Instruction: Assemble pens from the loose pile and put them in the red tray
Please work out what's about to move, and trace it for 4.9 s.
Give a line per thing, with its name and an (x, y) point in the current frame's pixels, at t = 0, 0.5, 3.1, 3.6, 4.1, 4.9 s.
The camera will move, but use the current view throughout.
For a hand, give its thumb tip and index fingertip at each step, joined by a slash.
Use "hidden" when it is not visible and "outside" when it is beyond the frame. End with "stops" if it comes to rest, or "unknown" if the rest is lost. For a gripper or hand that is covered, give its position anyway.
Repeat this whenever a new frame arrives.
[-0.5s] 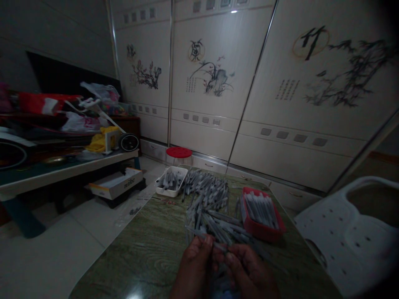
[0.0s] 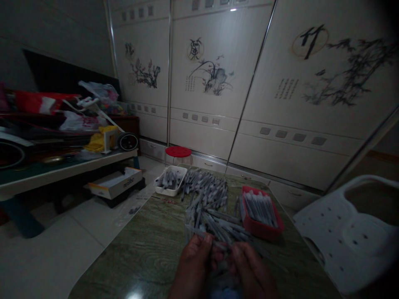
translucent grey pen: (217, 243) (218, 245) (221, 246) (225, 248) (249, 245) (260, 251)
left hand: (212, 235)/(216, 242) (213, 236)/(217, 243) (217, 241)/(220, 245) (219, 243)/(222, 245) unknown

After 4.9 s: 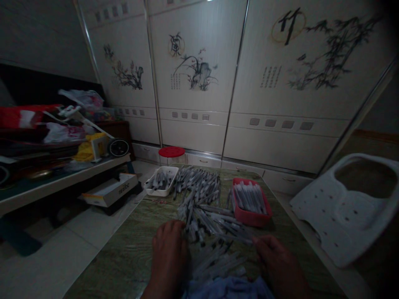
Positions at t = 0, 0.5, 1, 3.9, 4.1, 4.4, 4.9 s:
translucent grey pen: (244, 239) (247, 240) (247, 240) (212, 253) (216, 250) (242, 209) (242, 198)
left hand: (178, 240)/(187, 228) (190, 245)/(195, 231) (199, 233)/(199, 231) (200, 228)/(201, 226) (198, 226)/(195, 217) (176, 218)/(175, 217) (165, 217)/(167, 218)

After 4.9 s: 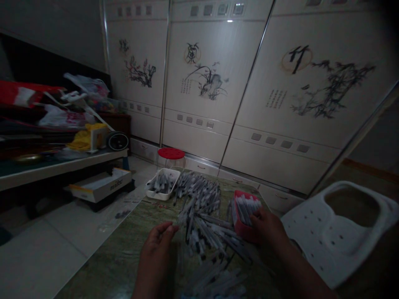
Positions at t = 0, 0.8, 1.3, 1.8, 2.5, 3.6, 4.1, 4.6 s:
translucent grey pen barrel: hidden hidden hidden hidden (194, 215) (195, 243) (194, 258) (219, 263)
left hand: (174, 225)/(173, 226) (167, 228)/(168, 228) (169, 228)/(169, 228) (169, 228)/(170, 228) (172, 227)/(172, 228) (189, 235)/(192, 231) (196, 238)/(200, 241) (222, 270)/(226, 274)
right hand: (254, 216)/(253, 220) (220, 245)/(218, 250) (195, 227)/(195, 232) (197, 219)/(200, 217) (196, 212)/(198, 213) (197, 238)/(197, 249) unknown

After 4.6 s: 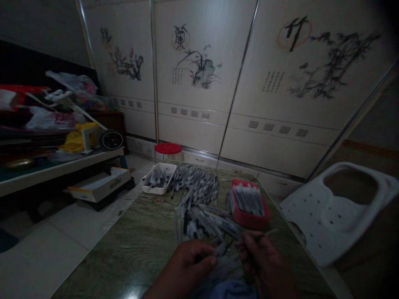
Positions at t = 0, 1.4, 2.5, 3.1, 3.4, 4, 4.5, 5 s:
translucent grey pen barrel: (213, 251) (208, 243) (190, 228) (210, 247) (216, 249) (219, 251) stops
left hand: (216, 257)/(220, 261) (207, 248)/(210, 249) (191, 232)/(196, 232) (208, 255)/(213, 255) (212, 256)/(216, 256) (215, 259)/(218, 259) (214, 261)/(218, 260) (214, 262)/(216, 263)

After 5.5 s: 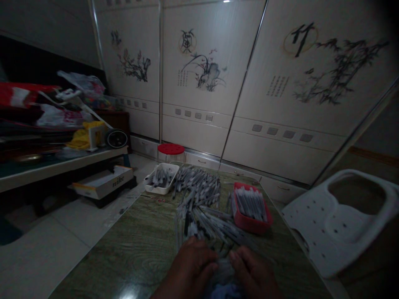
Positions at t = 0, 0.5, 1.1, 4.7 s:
translucent grey pen barrel: (221, 259) (221, 261) (224, 264) (231, 263)
left hand: (218, 268)/(218, 271) (218, 270)/(217, 275) (220, 272)/(221, 275) (229, 274)/(228, 261)
right hand: (231, 253)/(235, 272) (232, 256)/(235, 276) (238, 258)/(239, 276) (244, 253)/(247, 276)

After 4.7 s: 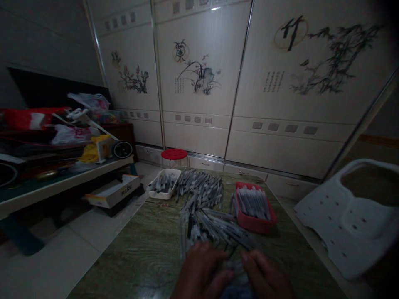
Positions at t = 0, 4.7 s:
translucent grey pen barrel: (231, 263) (215, 243)
left hand: (229, 274)/(228, 261) (196, 227)/(195, 221)
right hand: (243, 253)/(248, 276) (236, 250)/(235, 258)

